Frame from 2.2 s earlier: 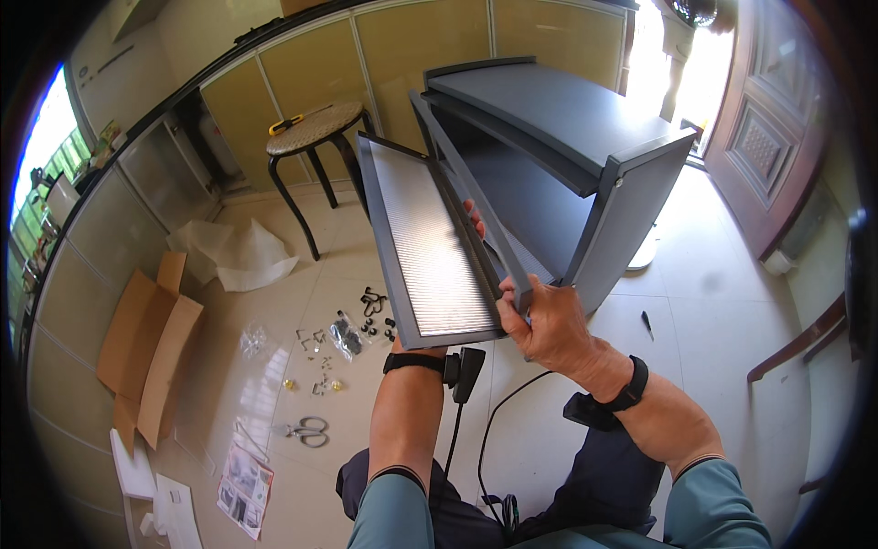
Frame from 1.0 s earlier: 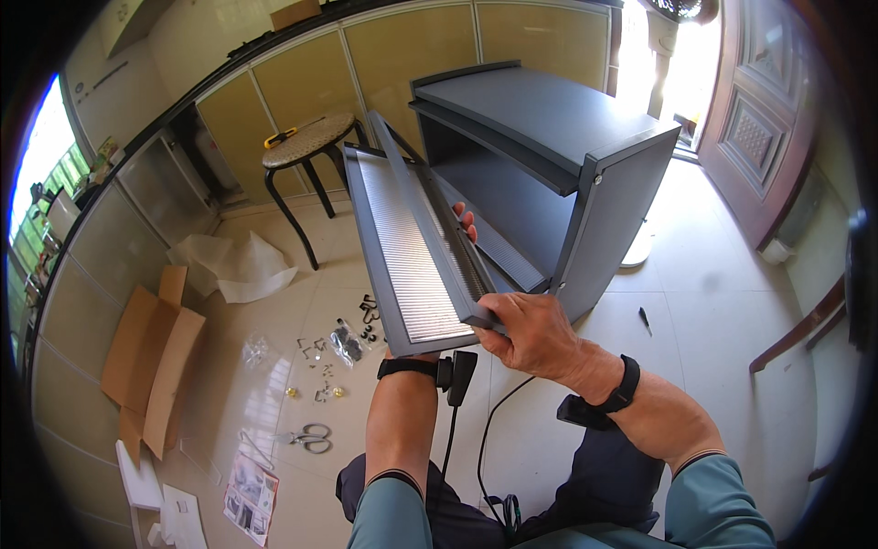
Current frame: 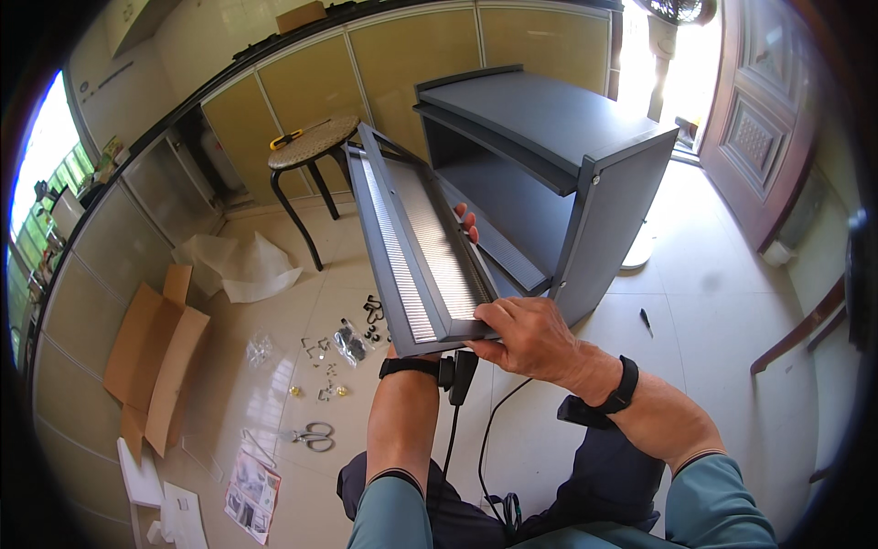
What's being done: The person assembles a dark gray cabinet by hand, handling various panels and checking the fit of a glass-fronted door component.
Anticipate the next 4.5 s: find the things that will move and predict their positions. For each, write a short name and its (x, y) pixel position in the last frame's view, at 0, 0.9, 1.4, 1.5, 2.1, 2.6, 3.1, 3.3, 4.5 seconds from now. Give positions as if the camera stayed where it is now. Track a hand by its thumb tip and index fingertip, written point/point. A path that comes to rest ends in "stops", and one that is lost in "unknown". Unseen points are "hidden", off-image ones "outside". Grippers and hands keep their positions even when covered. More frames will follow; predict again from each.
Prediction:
right hand: (470, 344)/(489, 322) (467, 346)/(485, 321) (467, 347)/(484, 323) (467, 347)/(484, 323) (467, 351)/(491, 332) (465, 356)/(488, 333) (473, 365)/(483, 318) (473, 356)/(481, 320) (497, 266)/(496, 282)

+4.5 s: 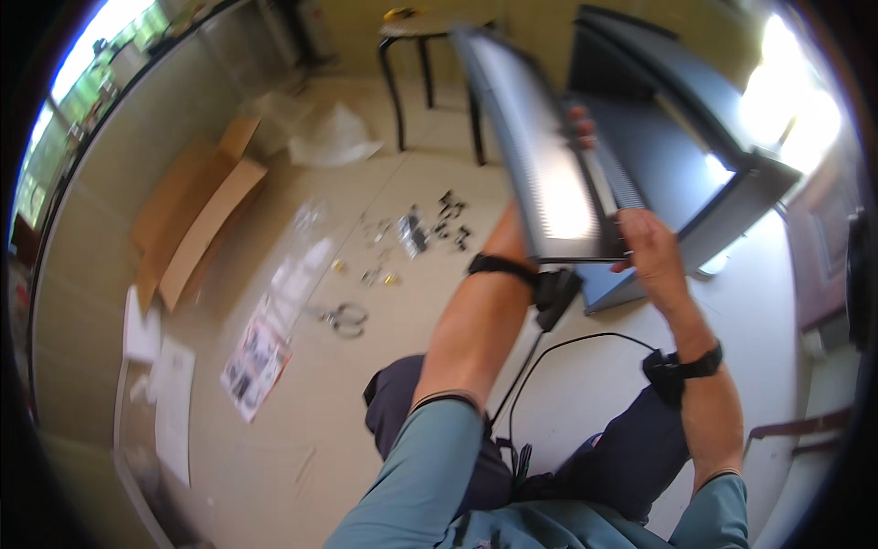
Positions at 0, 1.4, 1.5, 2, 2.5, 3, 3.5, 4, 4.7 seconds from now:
narrow gray-framed ribbed glass door: (542, 151) (523, 242) (520, 237) (550, 224) (543, 213) (529, 208) (526, 213) (514, 217) (515, 208)
large square gray-framed ribbed glass door: (620, 178) (620, 178) (621, 178) (620, 182) (598, 176) (584, 173) (574, 174) (558, 171) (358, 235)
left hand: (533, 111)/(569, 111) (587, 160)/(592, 170) (601, 167)/(602, 172) (573, 177)/(569, 183) (486, 208)/(482, 213) (432, 226)/(430, 229) (408, 234)/(406, 237) (396, 228)/(393, 230) (319, 191)/(309, 187)
right hand: (625, 212)/(612, 227) (619, 291)/(591, 297) (619, 294)/(590, 298) (644, 284)/(610, 287) (629, 272)/(593, 271) (619, 266)/(581, 259) (616, 266)/(582, 271) (602, 271)/(559, 263) (636, 237)/(597, 244)

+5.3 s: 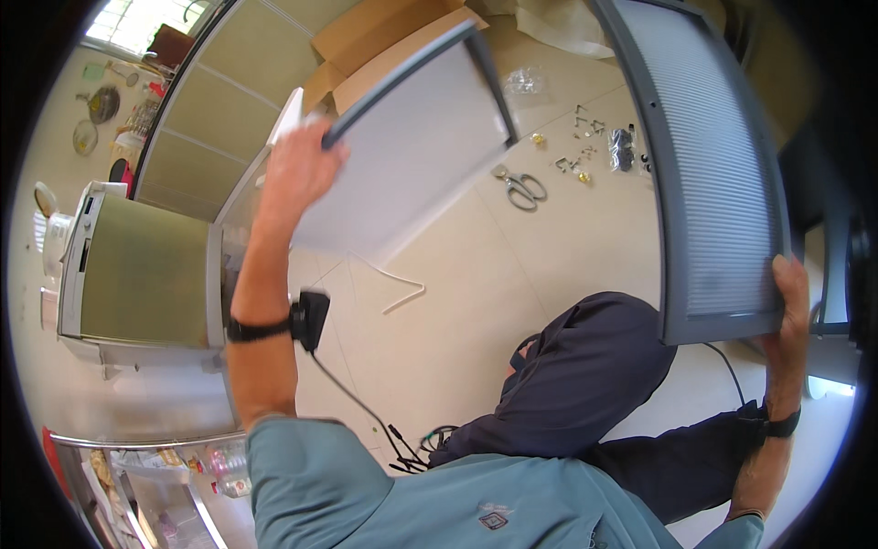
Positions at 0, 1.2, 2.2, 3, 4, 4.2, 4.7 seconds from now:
narrow gray-framed ribbed glass door: (707, 165) (694, 152) (631, 168) (637, 171) (654, 176) (649, 178) (645, 178)
large square gray-framed ribbed glass door: (401, 151) (427, 291) (420, 296) (417, 287) (431, 288) stops
left hand: (344, 135)/(327, 130) (378, 316)/(380, 323) (384, 306)/(366, 296) (473, 284)/(448, 256) (386, 326)/(369, 337) (393, 340)/(381, 349) (385, 336)/(384, 348)
right hand: (781, 273)/(774, 250) (721, 241)/(700, 249) (731, 236)/(716, 251) (730, 238)/(720, 248) (740, 249)/(732, 259) (738, 244)/(731, 257) (728, 246)/(726, 258)

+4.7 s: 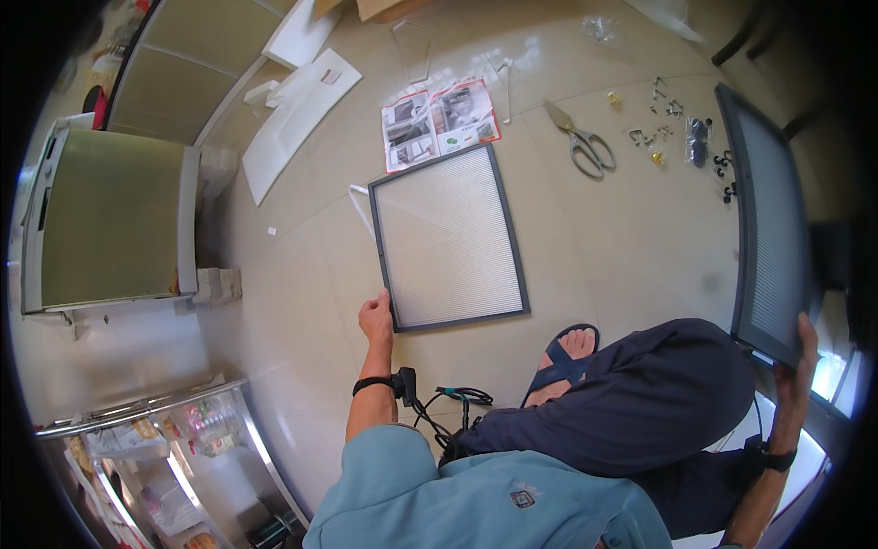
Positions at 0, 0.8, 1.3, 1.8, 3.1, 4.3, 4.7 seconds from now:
narrow gray-framed ribbed glass door: (770, 220) (649, 259) (610, 228) (607, 186) stops
large square gray-framed ribbed glass door: (447, 239) (449, 235) (449, 235) (445, 240) (502, 193) (434, 257) (434, 257)
left hand: (385, 292)/(383, 305) (518, 252)/(515, 250) (490, 262)/(487, 257) (395, 294)/(382, 300) (433, 252)/(439, 275) (362, 296)/(359, 299) (560, 101)/(555, 95)
right hand: (800, 313)/(787, 316) (700, 318)/(697, 324) (657, 271)/(660, 281) (595, 246)/(596, 233) (587, 253)/(590, 254) (524, 280)/(525, 277) (779, 258)/(781, 258)

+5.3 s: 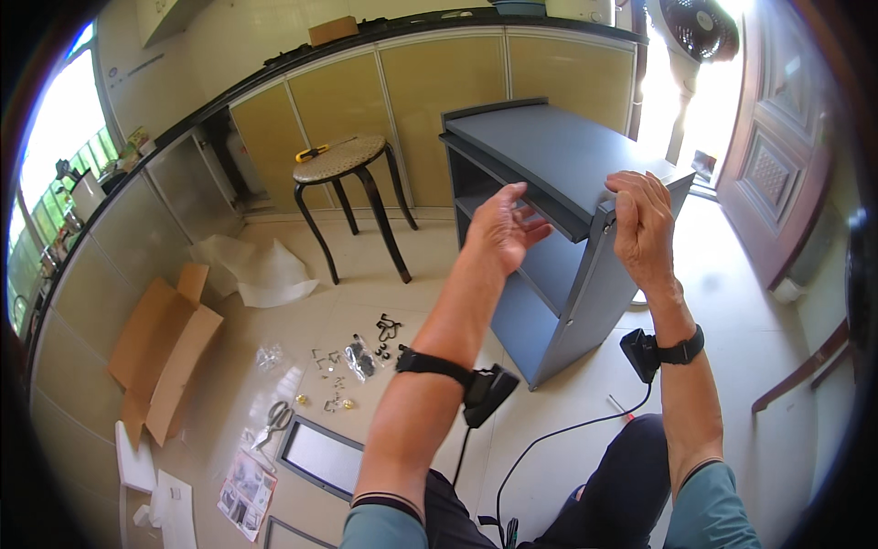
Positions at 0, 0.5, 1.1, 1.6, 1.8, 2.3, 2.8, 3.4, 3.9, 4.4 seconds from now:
solid dark gray square panel: (510, 178) (511, 194) (437, 223) (354, 315) (342, 336) (341, 392) (355, 407) (402, 398) (278, 441) (230, 408)
left hand: (513, 185)/(516, 194) (499, 196)/(499, 192) (349, 259)/(357, 248) (277, 381)/(284, 358) (278, 412)/(282, 387) (309, 459)/(306, 433) (349, 469)/(341, 443) (402, 474)/(399, 447) (315, 491)/(298, 467) (305, 447)/(254, 427)
right hand: (621, 190)/(615, 186) (621, 189)/(612, 194) (623, 188)/(615, 193) (627, 187)/(615, 191) (634, 184)/(621, 184) (641, 183)/(634, 165) (599, 242)/(588, 219) (466, 363)/(471, 360) (315, 425)/(308, 403) (244, 389)/(250, 379)

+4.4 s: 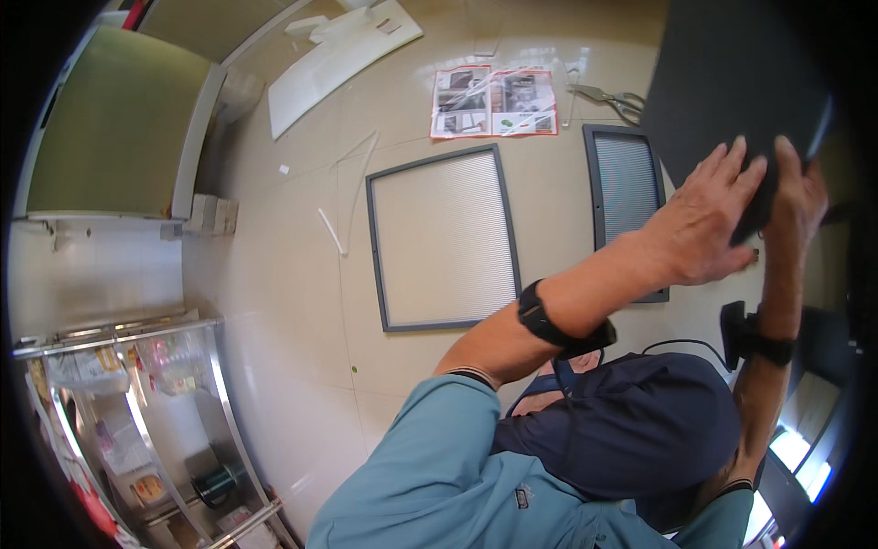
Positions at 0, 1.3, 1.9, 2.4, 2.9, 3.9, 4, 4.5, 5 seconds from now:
large square gray-framed ribbed glass door: (443, 239) (443, 239) hidden hidden hidden hidden hidden (494, 253) (489, 258)
solid dark gray square panel: (734, 96) (443, 260) (445, 241) (447, 241) (446, 248) (463, 170) (474, 194) (498, 327) (494, 335)
left hand: (746, 252)/(749, 159) (375, 290)/(376, 291) (379, 267)/(371, 266) (383, 276)/(374, 283) (381, 277)/(387, 281) (372, 232)/(369, 218) (382, 230)/(381, 218) (396, 234)/(395, 218) (392, 233)/(392, 219)
right hand: (782, 135)/(775, 129) (520, 265)/(521, 262) (516, 250)/(521, 249) (518, 267)/(525, 271) (518, 271)/(526, 271) (566, 226)/(556, 210) (579, 219)/(569, 201) (578, 224)/(574, 200) (583, 226)/(578, 197)

